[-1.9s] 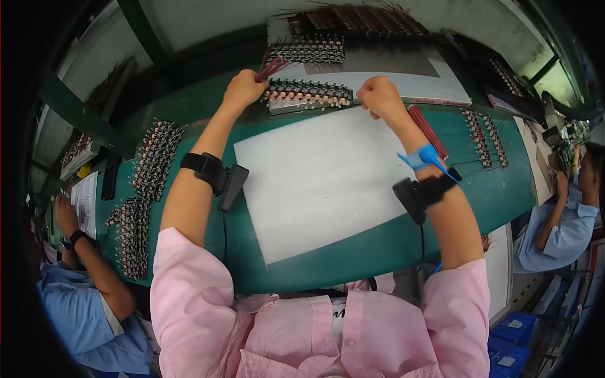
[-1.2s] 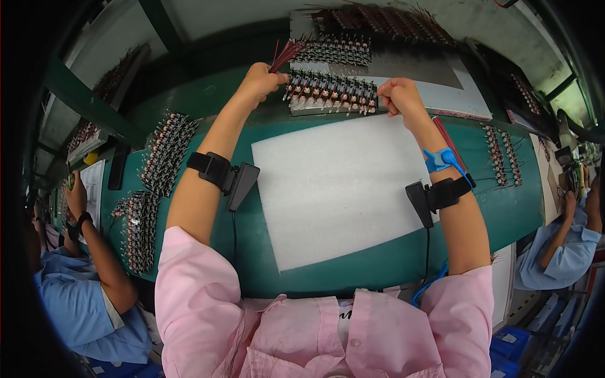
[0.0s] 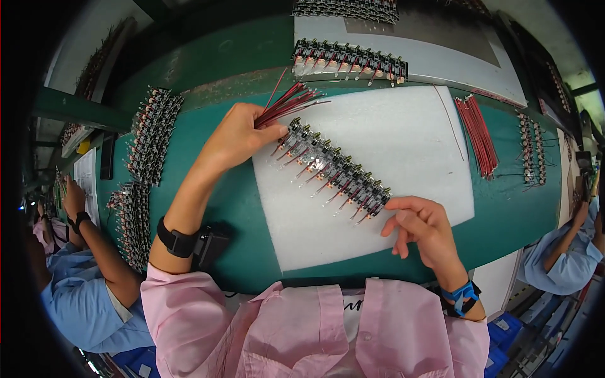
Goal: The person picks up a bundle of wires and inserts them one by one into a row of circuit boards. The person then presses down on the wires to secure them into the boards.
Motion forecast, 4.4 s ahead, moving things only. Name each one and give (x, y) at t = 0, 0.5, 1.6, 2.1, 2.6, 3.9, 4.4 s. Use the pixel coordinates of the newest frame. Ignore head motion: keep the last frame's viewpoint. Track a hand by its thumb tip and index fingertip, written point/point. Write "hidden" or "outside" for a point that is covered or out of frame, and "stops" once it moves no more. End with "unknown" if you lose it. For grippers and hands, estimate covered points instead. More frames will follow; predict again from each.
bundle of red and black wires: (281, 106) (358, 153) (398, 215) (385, 216) (308, 206) (351, 242) (317, 114)
single red and black wire: hidden hidden hidden (452, 170) (439, 163) hidden (372, 238)
left hand: (285, 132)/(272, 136) (386, 159)/(408, 182) (389, 233)/(382, 232) (366, 220)/(356, 214) (326, 219)/(307, 218) (347, 223)/(332, 208) (307, 129)/(310, 172)
right hand: (403, 213)/(389, 208) (377, 225)/(374, 220) (402, 230)/(401, 226) (387, 216)/(389, 213) (390, 193)/(393, 195) (392, 192)/(394, 188) (400, 208)/(397, 201)

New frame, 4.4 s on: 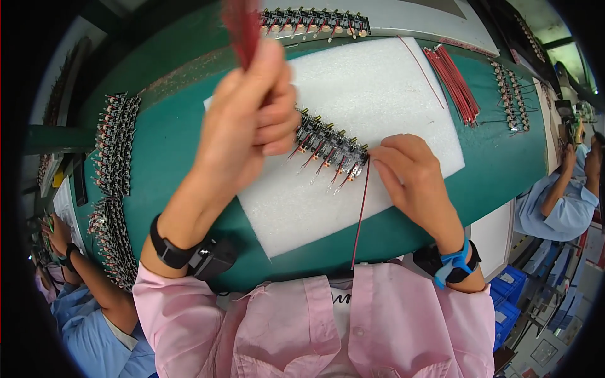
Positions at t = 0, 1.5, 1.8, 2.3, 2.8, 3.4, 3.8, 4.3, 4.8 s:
bundle of red and black wires: (246, 38) (377, 55) (388, 85) (355, 94) (334, 82) (309, 70) (281, 60) (296, 31) (343, 64)
single red and black wire: hidden (421, 40) (418, 56) (413, 81) (385, 92) (381, 111) (329, 201) stops
single red and black wire: hidden hidden hidden hidden hidden hidden hidden (376, 47) (383, 36)
left hand: (238, 63)/(248, 114) (380, 89)/(368, 96) (368, 105)/(358, 101) (337, 113)/(330, 110) unknown
right hand: (386, 161)/(381, 153) (394, 76)/(390, 84) (387, 95)/(380, 96) (356, 120)/(357, 118) (341, 127)/(348, 127) (342, 132)/(342, 124) (349, 135)/(346, 125) (353, 97)/(355, 105) (362, 78)/(365, 86)

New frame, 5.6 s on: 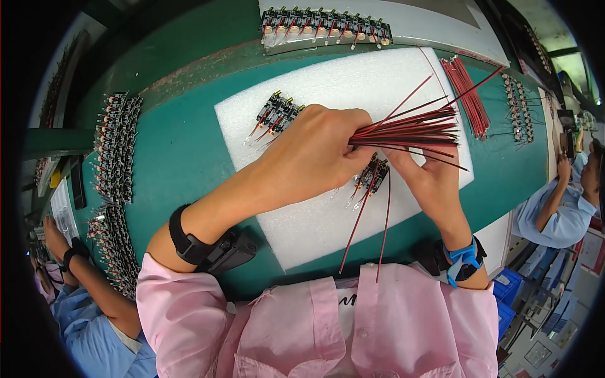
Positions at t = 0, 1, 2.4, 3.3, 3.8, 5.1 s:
bundle of red and black wires: (395, 131) (351, 108) (305, 75) (392, 90) (383, 98) (326, 102)
single red and black wire: (446, 105) (398, 106) (348, 221) stops
single red and black wire: hidden hidden hidden (447, 62) (429, 68) (375, 103)
left hand: (367, 146)/(362, 143) (338, 130)/(317, 135) (325, 65)/(348, 88) (398, 122)/(383, 129) (376, 136)/(362, 141) (318, 126)/(303, 132)
right hand: (390, 147)/(385, 139) (358, 151)/(366, 152) (376, 167)/(373, 160) (411, 109)/(408, 114) (388, 119)/(386, 122) (340, 149)/(346, 148)

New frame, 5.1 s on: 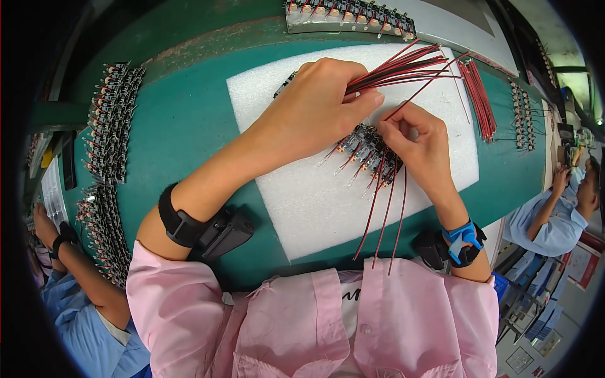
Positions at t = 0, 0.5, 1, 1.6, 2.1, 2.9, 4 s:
bundle of red and black wires: (386, 75) hidden hidden (385, 74) (378, 31) hidden (363, 169)
single red and black wire: (424, 86) (421, 82) (420, 80) (423, 82) (426, 83) (409, 75) (429, 105)

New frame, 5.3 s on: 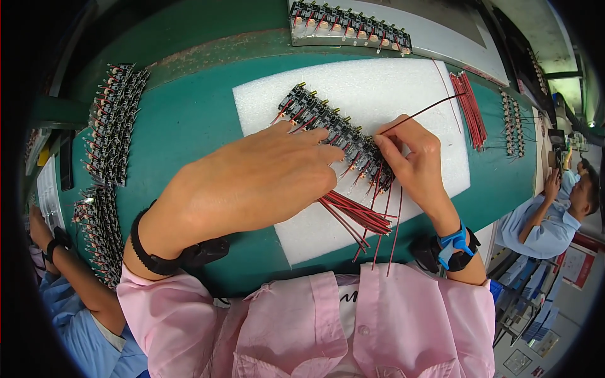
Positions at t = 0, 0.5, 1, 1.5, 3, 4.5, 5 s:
bundle of red and black wires: (348, 207) (349, 207) (350, 209) (338, 208) (426, 15) (399, 118) (361, 59)
single red and black wire: (421, 112) (427, 122) (429, 122) (418, 138) (343, 203) stops
single red and black wire: hidden hidden hidden hidden (487, 63) (429, 91) (405, 85)
left hand: (309, 186)/(309, 178) (306, 190)/(304, 184) (307, 190)/(305, 184) (294, 190)/(292, 186) (451, 6)/(463, 40) (380, 140)/(368, 140) (367, 81)/(347, 105)
right hand: (384, 140)/(383, 135) (383, 143)/(383, 141) (378, 142)/(380, 142) (369, 145)/(371, 145) (470, 96)/(464, 107) (389, 138)/(389, 133) (370, 123)/(377, 127)

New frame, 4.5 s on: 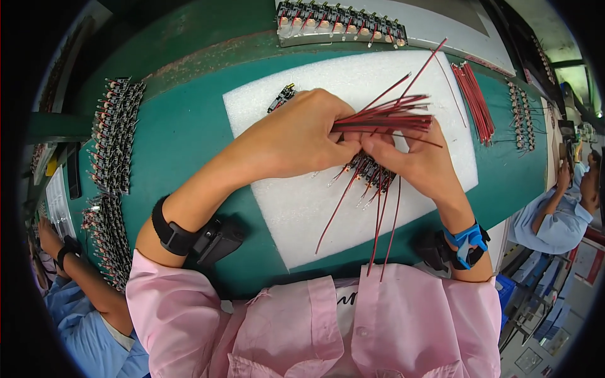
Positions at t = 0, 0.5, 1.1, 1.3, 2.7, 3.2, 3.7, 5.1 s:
bundle of red and black wires: (376, 120) (324, 60) (319, 67) (310, 70) (305, 77) (307, 76) (309, 75) hidden
single red and black wire: (408, 87) (387, 82) (386, 90) (380, 91) (374, 92) (373, 92) (374, 92) (358, 80)
left hand: (354, 147)/(343, 146) (331, 84)/(317, 111) (327, 86)/(328, 105) (317, 93)/(321, 108) (310, 98)/(307, 116) unknown
right hand: (365, 144)/(366, 138) (351, 127)/(359, 131) (345, 133)/(351, 133) (340, 136)/(346, 135) (334, 139)/(341, 141) (335, 139)/(342, 141) (335, 138)/(340, 138) (351, 128)/(363, 129)

